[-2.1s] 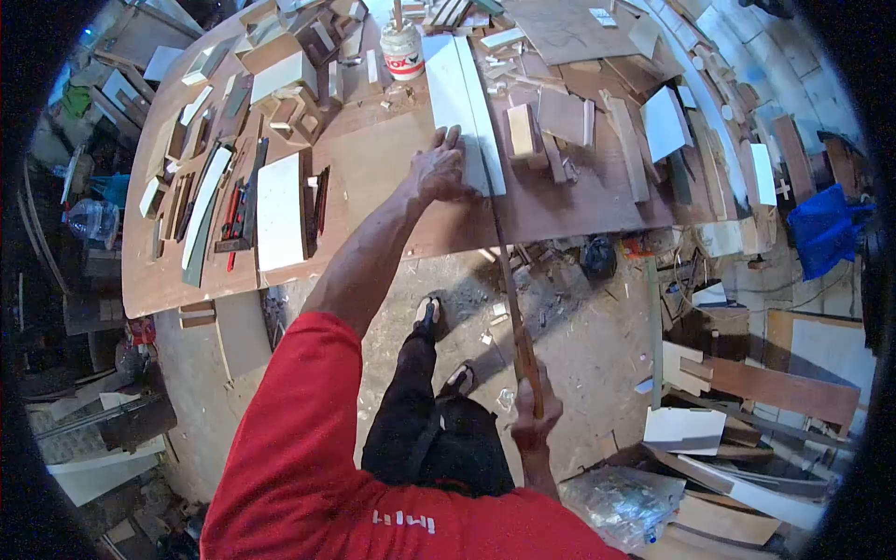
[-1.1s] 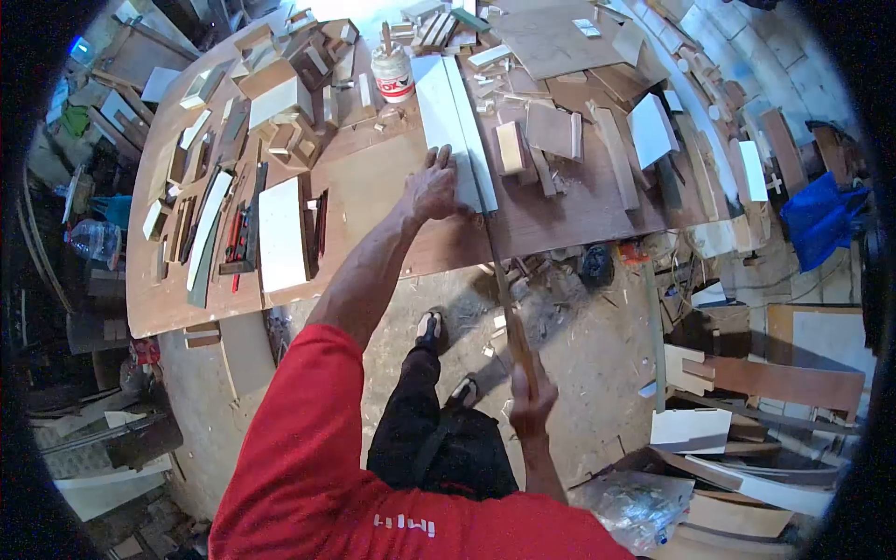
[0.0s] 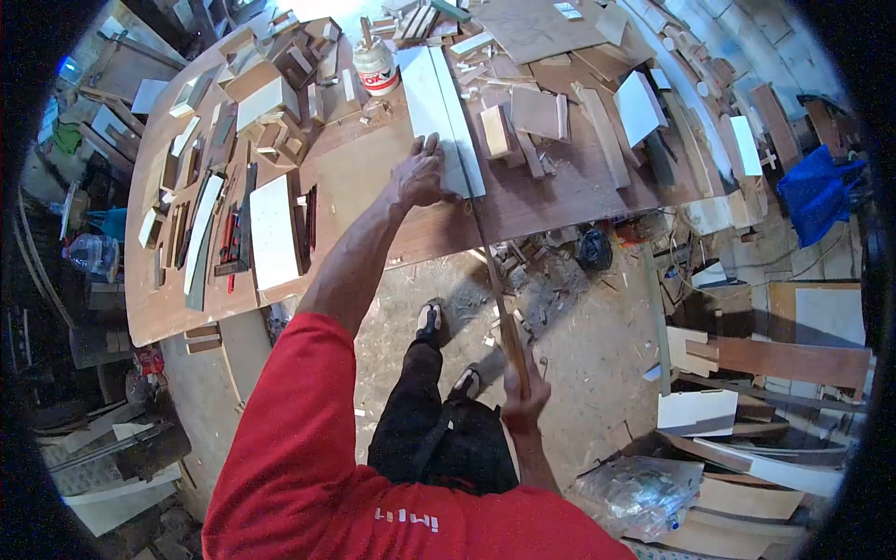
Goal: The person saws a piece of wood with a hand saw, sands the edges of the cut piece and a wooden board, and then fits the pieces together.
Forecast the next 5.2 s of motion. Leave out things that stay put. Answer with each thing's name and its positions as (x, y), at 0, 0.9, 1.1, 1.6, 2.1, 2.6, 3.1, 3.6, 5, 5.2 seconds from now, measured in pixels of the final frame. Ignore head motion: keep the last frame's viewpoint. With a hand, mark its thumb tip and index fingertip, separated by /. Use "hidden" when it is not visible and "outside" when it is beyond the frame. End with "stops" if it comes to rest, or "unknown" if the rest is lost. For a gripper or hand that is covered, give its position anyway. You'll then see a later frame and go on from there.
hand saw with wooden handle: (496, 284) (491, 260) (491, 266) (497, 295) (501, 299) (527, 228) (545, 179) (557, 123) (547, 125) (547, 125)
narrow white wood strip: (459, 120) (459, 120) (459, 120) (459, 120) (459, 120) (459, 120) (459, 120) (458, 96) (398, 114) (388, 121)
wide white board: (430, 119) (428, 119) (429, 117) (429, 118) (429, 119) (422, 112) (405, 91) stops
left hand: (454, 200)/(440, 147) (454, 199)/(439, 145) (454, 197)/(443, 142) (451, 196)/(439, 147) (455, 202)/(438, 158) (454, 202)/(438, 146) (455, 203)/(434, 141) (480, 156)/(469, 126) (383, 196)/(382, 178) (359, 209)/(358, 190)
right hand: (512, 362)/(518, 341) (510, 327)/(517, 303) (506, 340)/(513, 316) (513, 378)/(520, 355) (520, 390)/(526, 370) (540, 336)/(548, 314) (535, 241)/(560, 221) (554, 195)/(574, 166) (480, 147)/(502, 123) (479, 137)/(506, 111)

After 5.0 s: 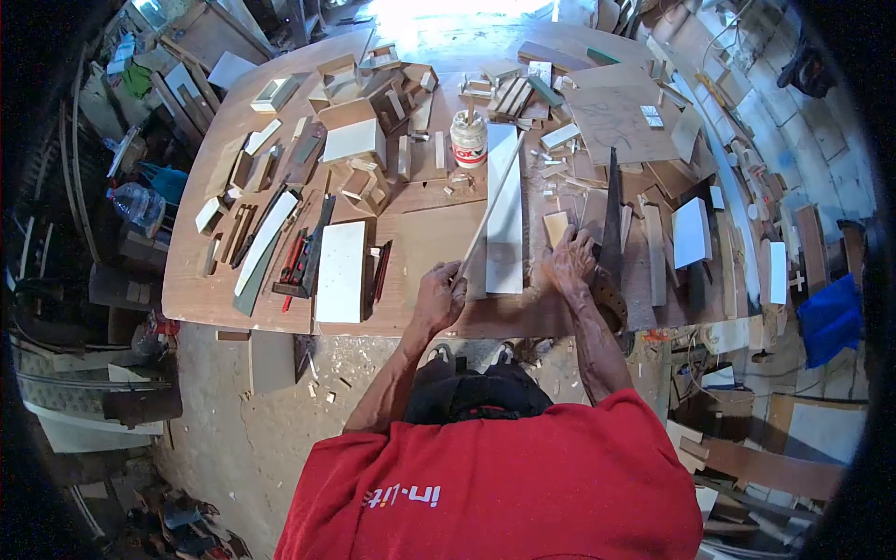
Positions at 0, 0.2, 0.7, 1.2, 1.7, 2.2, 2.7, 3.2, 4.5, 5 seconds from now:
narrow white wood strip: (489, 210) (479, 214) (454, 232) (421, 266) (443, 263) (439, 268) (446, 266) (495, 231) (430, 263) (423, 270)
wooden sanding block: (557, 230) (556, 233) (538, 256) (559, 278) (435, 281) (510, 249) (507, 245) (490, 237) (482, 238) (437, 271)
left hand: (459, 283)/(462, 266) (435, 289)/(438, 270) (401, 304)/(402, 296) (355, 330)/(356, 325) (363, 321)/(369, 310) (369, 317)/(366, 308) (366, 320)/(370, 307) (426, 310)/(431, 299) (369, 312)/(364, 310) (371, 313)/(364, 309)
right hand: (548, 249)/(573, 231) (551, 245)/(579, 225) (521, 265)/(546, 250) (555, 279)/(569, 267) (442, 298)/(449, 276) (501, 275)/(520, 257) (502, 258)/(512, 235) (506, 238)/(484, 235) (462, 261)/(470, 240) (435, 291)/(442, 264)

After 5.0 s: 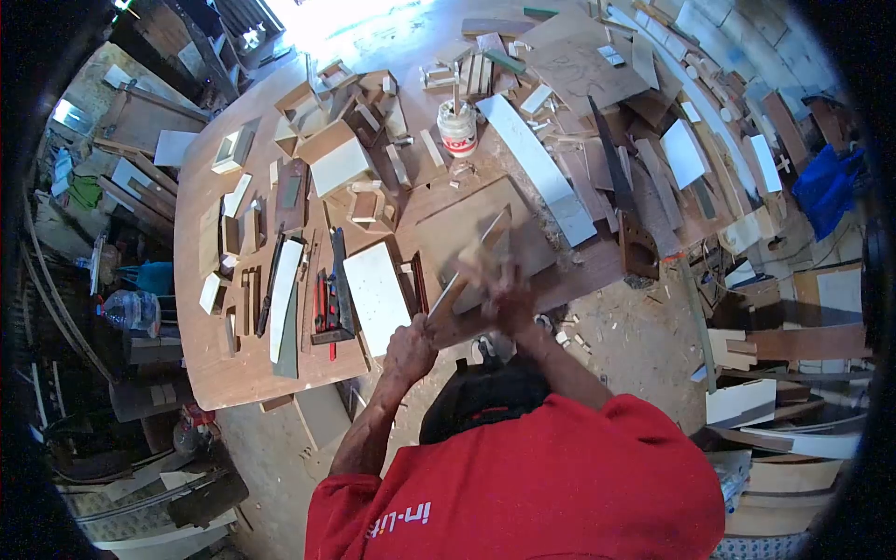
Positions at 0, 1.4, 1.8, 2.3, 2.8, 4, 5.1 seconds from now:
narrow white wood strip: (466, 269) (492, 271) (487, 272) (484, 279) (503, 258) stops
wooden sanding block: (479, 265) (510, 203) (490, 203) (487, 206) (463, 225) (490, 275) (563, 206)
left hand: (432, 329)/(422, 327) (449, 310)/(438, 297) (447, 304)/(430, 310) (428, 328)/(423, 342) (437, 308)/(433, 317) (429, 328)/(428, 325) (437, 327)/(432, 325)
right hand: (486, 284)/(484, 256) (504, 217)/(502, 192) (493, 216)/(495, 194) (485, 223)/(478, 199) (461, 249)/(462, 221) (510, 292)/(529, 269) (567, 212)/(562, 205)

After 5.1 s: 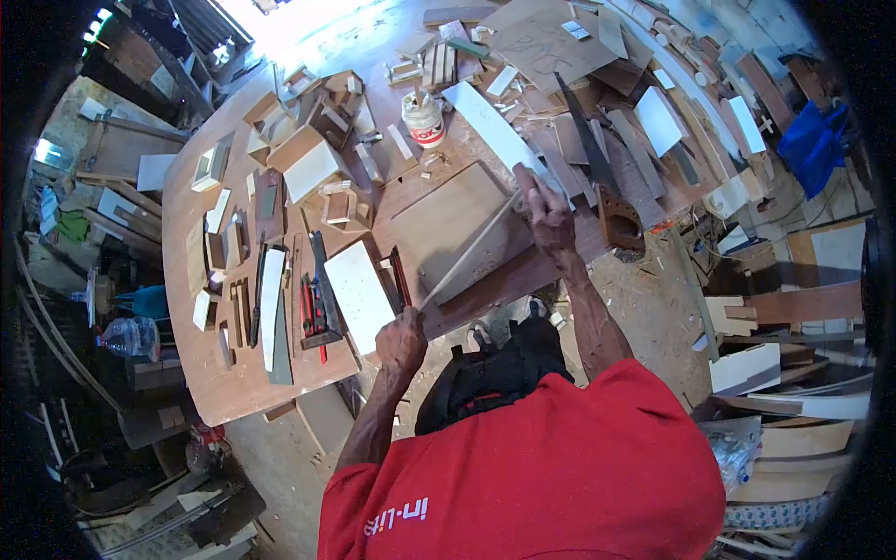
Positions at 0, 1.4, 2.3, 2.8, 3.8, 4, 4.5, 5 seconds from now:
narrow white wood strip: (477, 239) (443, 186) (454, 279) (452, 281) (451, 276) (450, 280) (450, 270) (441, 285)
wooden sanding block: (533, 185) (514, 232) (480, 235) (477, 214) (498, 212) (514, 202) (505, 190) (492, 206)
left hand: (419, 319)/(414, 318) (474, 244)/(438, 221) (449, 284)/(455, 289) (448, 287)/(455, 291) (437, 307)/(436, 288) (439, 310)/(437, 293) (441, 291)/(440, 295) (435, 313)/(424, 315)
right hand: (537, 191)/(534, 183) (506, 224)/(510, 235) (480, 259)/(471, 233) (484, 234)/(478, 209) (512, 220)/(516, 192) (512, 221)/(522, 198) (507, 202)/(509, 181) (489, 224)/(485, 200)

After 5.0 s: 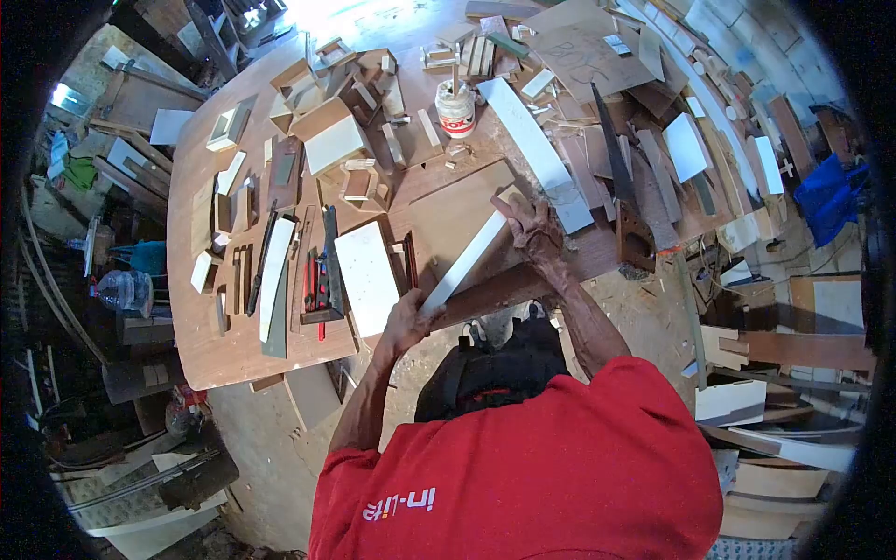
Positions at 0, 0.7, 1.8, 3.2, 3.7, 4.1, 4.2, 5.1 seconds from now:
narrow white wood strip: (454, 277) (459, 263) (480, 253) (474, 235) (485, 224) (484, 225) (480, 228) (498, 178)
wooden sanding block: (515, 206) (477, 238) (484, 179) (508, 191) (456, 254) (479, 234) (500, 215) (547, 197)
left hand: (444, 304)/(432, 306) (443, 294)/(446, 311) (442, 285)/(433, 285) (417, 297)/(417, 288) (421, 300)/(418, 288) (422, 304)/(420, 292) (424, 302)/(423, 291) (508, 269)/(513, 273)
right hand: (509, 224)/(509, 199) (483, 260)/(476, 234) (485, 196)/(489, 167) (506, 206)/(503, 179) (477, 274)/(480, 255) (487, 263)/(494, 242) (493, 257)/(500, 235) (505, 215)/(492, 212)

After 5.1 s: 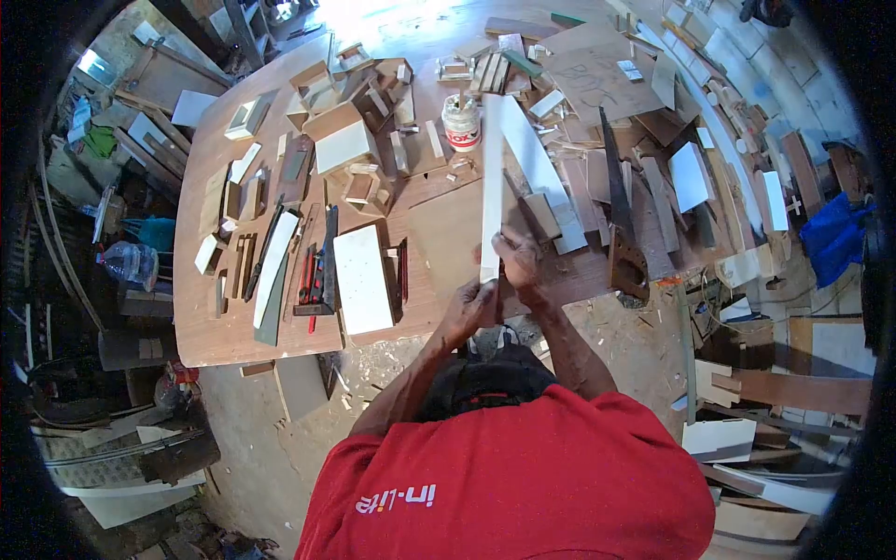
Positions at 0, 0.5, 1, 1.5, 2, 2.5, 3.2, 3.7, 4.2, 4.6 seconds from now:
narrow white wood strip: (491, 193) (485, 216) (501, 220) (524, 235) (517, 236) (499, 219) (478, 240) (479, 242) (471, 253) (479, 252)
left hand: (492, 283)/(497, 287) (493, 225)/(497, 226) (494, 220)/(499, 222) (474, 188)/(469, 174) (452, 170)/(463, 179) (417, 168)/(442, 168) (367, 179)/(393, 185) (355, 197)/(373, 204) (333, 219)/(350, 223) (341, 224)/(312, 237)
right hand: (494, 230)/(483, 226) (539, 246)/(527, 242) (569, 276)/(566, 253) (585, 299)/(575, 291) (578, 290)/(572, 308) (575, 275)/(578, 281) (550, 281)/(559, 287) (565, 277)/(564, 268) (559, 267)/(562, 270) (571, 262)/(570, 252)

